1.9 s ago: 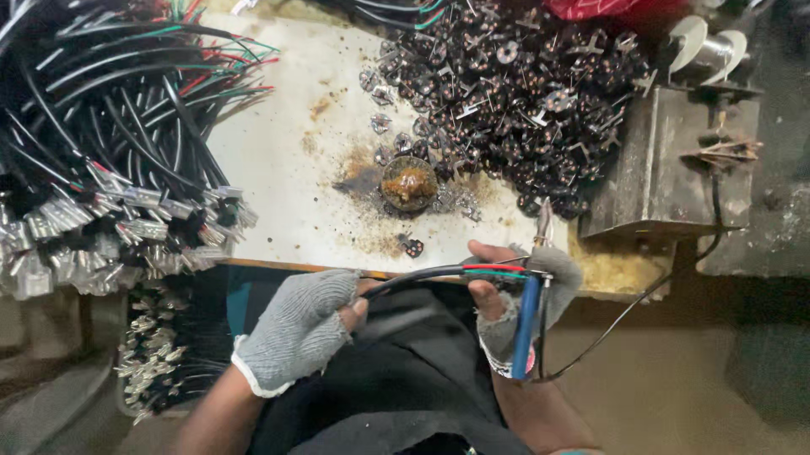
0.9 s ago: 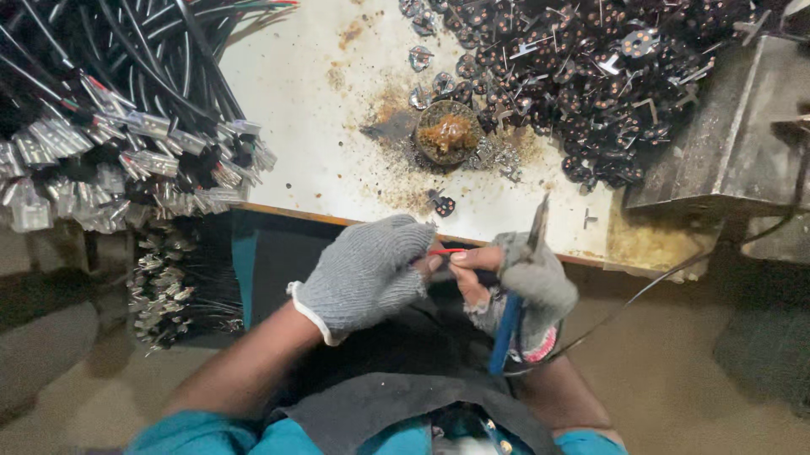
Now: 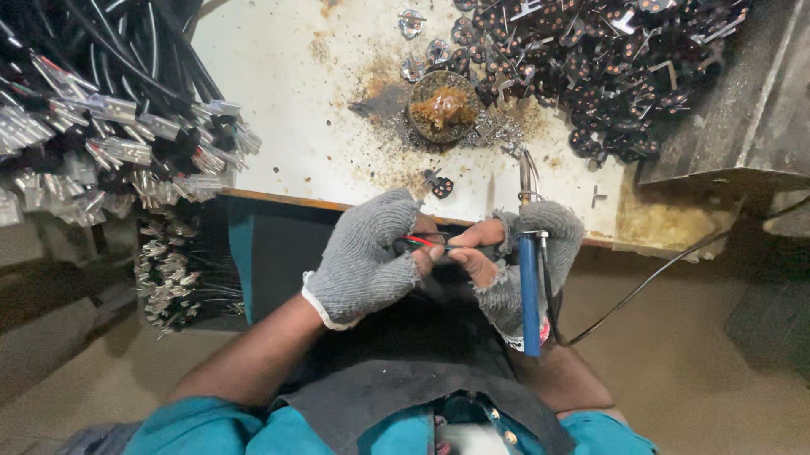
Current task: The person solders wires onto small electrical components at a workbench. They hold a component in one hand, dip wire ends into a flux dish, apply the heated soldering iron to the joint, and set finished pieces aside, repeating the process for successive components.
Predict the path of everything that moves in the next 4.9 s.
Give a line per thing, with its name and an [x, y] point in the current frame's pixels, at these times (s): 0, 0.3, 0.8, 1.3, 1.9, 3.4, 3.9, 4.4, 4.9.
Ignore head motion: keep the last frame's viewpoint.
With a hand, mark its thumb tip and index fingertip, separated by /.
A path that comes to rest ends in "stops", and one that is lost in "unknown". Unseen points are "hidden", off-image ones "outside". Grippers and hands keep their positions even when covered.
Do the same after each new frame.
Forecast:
blue-handled soldering iron: [529, 259] [523, 257] [501, 226] [493, 233] [514, 238] [474, 292] [477, 287] [489, 296] [481, 299]
black cable with red and green wires: [415, 243] [410, 246] [382, 130] [385, 137] [405, 209] [420, 217] stops
left hand: [432, 256]/[426, 242] [438, 257]/[430, 237] [408, 142]/[386, 127] [411, 147]/[396, 118] [416, 221]/[410, 199] [420, 228]/[418, 200] stops
right hand: [454, 249]/[464, 243] [454, 244]/[464, 239] [460, 189]/[473, 185] [448, 203]/[462, 186] [466, 245]/[471, 212] [456, 272]/[466, 293] [462, 278]/[460, 264] [459, 284]/[464, 268] [457, 276]/[469, 298]

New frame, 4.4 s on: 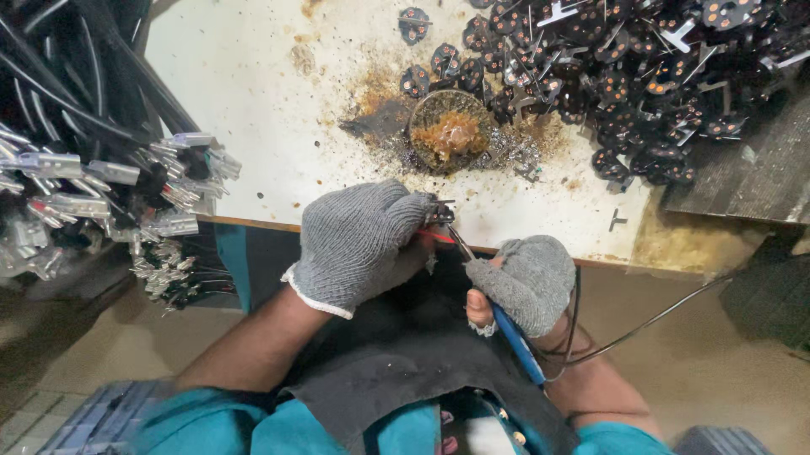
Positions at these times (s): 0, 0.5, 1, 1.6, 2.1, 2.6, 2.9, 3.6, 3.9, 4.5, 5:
blue-handled soldering iron: [496, 307] [487, 304] [492, 304] [534, 253] [515, 309] [507, 306] [518, 310] [508, 249] [512, 277] [510, 266] [520, 268]
black cable with red and green wires: [424, 233] [428, 234] [425, 232] [428, 232] [426, 232] [429, 233] [427, 233] [423, 234] [408, 231] [409, 229] [415, 248]
small round black contact disc: [442, 214] [443, 215] [442, 214] [441, 211] [441, 214] [442, 212] [442, 212] [436, 213] [421, 220] [433, 200] [438, 211]
left hand: [428, 242]/[426, 217] [430, 244]/[425, 219] [430, 241]/[429, 216] [430, 240]/[430, 212] [429, 240]/[430, 214] [432, 244]/[427, 216] [429, 243]/[426, 217] [424, 240]/[426, 217] [392, 253]/[398, 232] [414, 240]/[416, 236] [416, 265]/[419, 252]
right hand: [465, 292]/[471, 278] [463, 280]/[475, 301] [463, 279]/[471, 271] [478, 235]/[509, 214] [478, 283]/[483, 257] [474, 285]/[475, 265] [479, 282]/[487, 259] [463, 222]/[489, 205] [463, 254]/[460, 238] [437, 253]/[446, 238] [452, 255]/[494, 232]

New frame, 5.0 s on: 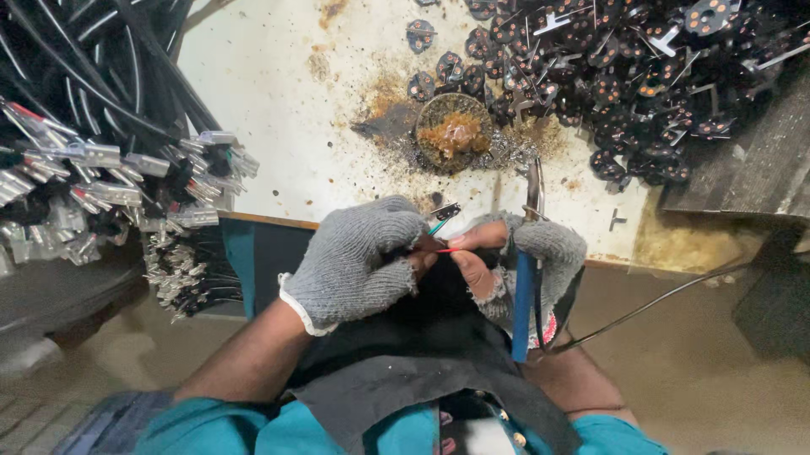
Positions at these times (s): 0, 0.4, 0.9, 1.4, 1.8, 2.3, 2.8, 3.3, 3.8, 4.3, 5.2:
blue-handled soldering iron: [526, 265] [527, 264] [523, 269] [518, 241] [522, 248] [523, 245] [524, 239] [529, 264] [483, 257] [485, 248] [486, 296]
black cable with red and green wires: [424, 246] [423, 247] [417, 243] [378, 144] [382, 149] [380, 149] [385, 141] [392, 240] [413, 245] [422, 223] [422, 222]
small round black contact disc: [447, 211] [446, 206] [439, 196] [386, 80] [384, 91] [384, 89] [389, 85] [440, 219] [436, 232] [432, 211] [432, 202]
left hand: [425, 263]/[428, 250] [424, 267]/[434, 250] [440, 260]/[435, 242] [410, 154]/[390, 147] [406, 155]/[390, 148] [408, 157]/[390, 150] [410, 150]/[393, 143] [418, 272]/[403, 256] [421, 268]/[409, 252] [423, 223]/[409, 215] [422, 223]/[414, 211]
right hand: [459, 254]/[501, 231] [456, 252]/[468, 249] [457, 254]/[472, 248] [469, 210]/[478, 208] [467, 213]/[475, 211] [469, 212]/[481, 211] [468, 207]/[483, 207] [452, 246]/[475, 214] [449, 231]/[439, 209] [440, 222]/[445, 201] [451, 279]/[457, 259]

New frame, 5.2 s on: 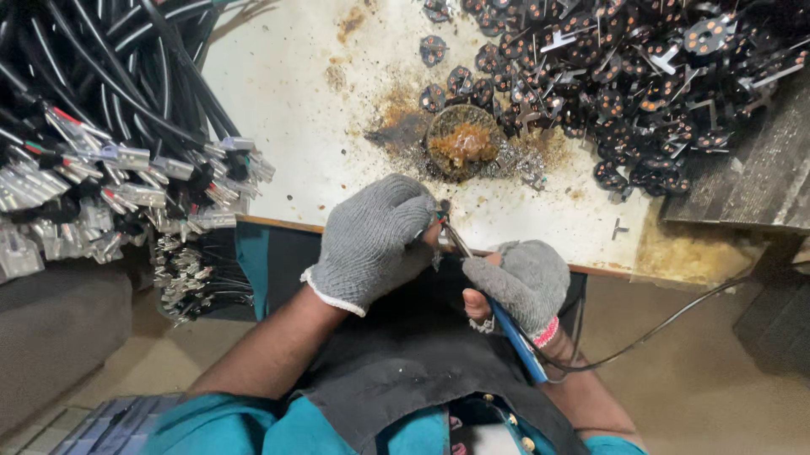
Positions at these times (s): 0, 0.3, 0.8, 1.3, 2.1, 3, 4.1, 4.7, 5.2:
blue-handled soldering iron: [494, 303] [488, 308] [489, 307] [494, 308] [510, 289] [592, 150] [580, 190] [588, 167] [572, 194]
black cable with red and green wires: [433, 230] [433, 229] [435, 230] [435, 232] [435, 229] [436, 217] [380, 245] [498, 243] hidden
left hand: [433, 231]/[425, 220] [434, 232]/[431, 219] [438, 237]/[435, 215] [435, 237]/[433, 215] [437, 225]/[433, 214] [435, 216]/[435, 204] [369, 269]/[370, 242] [604, 375]/[643, 371] [486, 168]/[503, 126]
right hand: [459, 287]/[466, 267] [463, 291]/[458, 273] [463, 286]/[462, 271] [471, 286]/[468, 270] [484, 266]/[494, 248] [553, 105]/[613, 78] [528, 145]/[595, 137] [538, 135]/[613, 111] [516, 157]/[587, 143]

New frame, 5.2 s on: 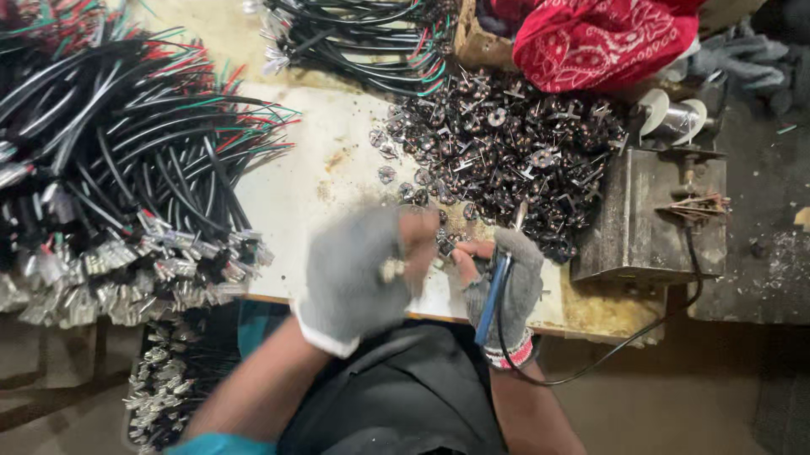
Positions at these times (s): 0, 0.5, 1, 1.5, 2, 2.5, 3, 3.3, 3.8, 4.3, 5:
blue-handled soldering iron: [501, 273] [494, 310] [484, 317] [480, 328] [484, 341] [464, 318] [469, 330] [483, 323] [516, 346] [471, 366] [491, 344]
small round black contact disc: [453, 244] [427, 297] [427, 295] [421, 316] [423, 318] [421, 298] stops
black cable with red and green wires: hidden hidden hidden hidden hidden [214, 172] [282, 218] [301, 228] [401, 339] [398, 356] [387, 343]
left hand: [423, 247]/[425, 216] [424, 312]/[426, 279] [417, 302]/[417, 289] [413, 331]/[414, 312] [409, 331]/[411, 320] [272, 225]/[251, 208] [297, 254]/[279, 253] [288, 273]/[294, 263] [341, 370]/[363, 332] [381, 388]/[389, 346] [405, 351]/[400, 335]
right hand: [459, 250]/[501, 235] [443, 291]/[480, 267] [432, 297]/[439, 289] [435, 327]/[467, 301] [431, 321]/[447, 307] [428, 294]/[434, 287] [426, 303]/[434, 288] [433, 304]/[449, 294] [453, 334]/[457, 315] [421, 362]/[422, 355] [427, 345]/[432, 340]

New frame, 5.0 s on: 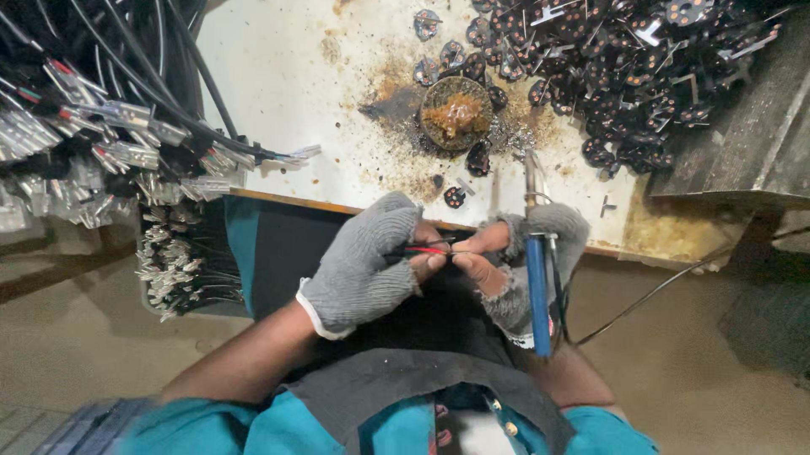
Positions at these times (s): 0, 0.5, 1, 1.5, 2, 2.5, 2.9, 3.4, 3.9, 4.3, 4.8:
blue-handled soldering iron: [535, 259] [519, 246] [497, 231] [490, 238] [504, 268] [502, 289] [491, 294] [482, 291] [486, 296] [495, 293] [501, 288]
black cable with red and green wires: [411, 250] [419, 247] [394, 137] [396, 135] [413, 212] [427, 213] stops
left hand: [436, 264]/[430, 244] [425, 256]/[424, 238] [421, 142]/[400, 132] [425, 140]/[402, 131] [417, 219]/[415, 206] [426, 220]/[414, 208] [426, 224]/[419, 204] [429, 219]/[422, 203] [433, 226]/[425, 203] [433, 222]/[425, 202] [429, 221]/[431, 198]
right hand: [457, 254]/[463, 248] [451, 232]/[458, 234] [439, 208]/[489, 193] [440, 206]/[468, 198] [465, 278]/[486, 224] [471, 264]/[476, 249] [469, 274]/[476, 258] [462, 278]/[467, 271] [464, 284]/[466, 269] [470, 275]/[470, 255] [467, 269]/[473, 254]

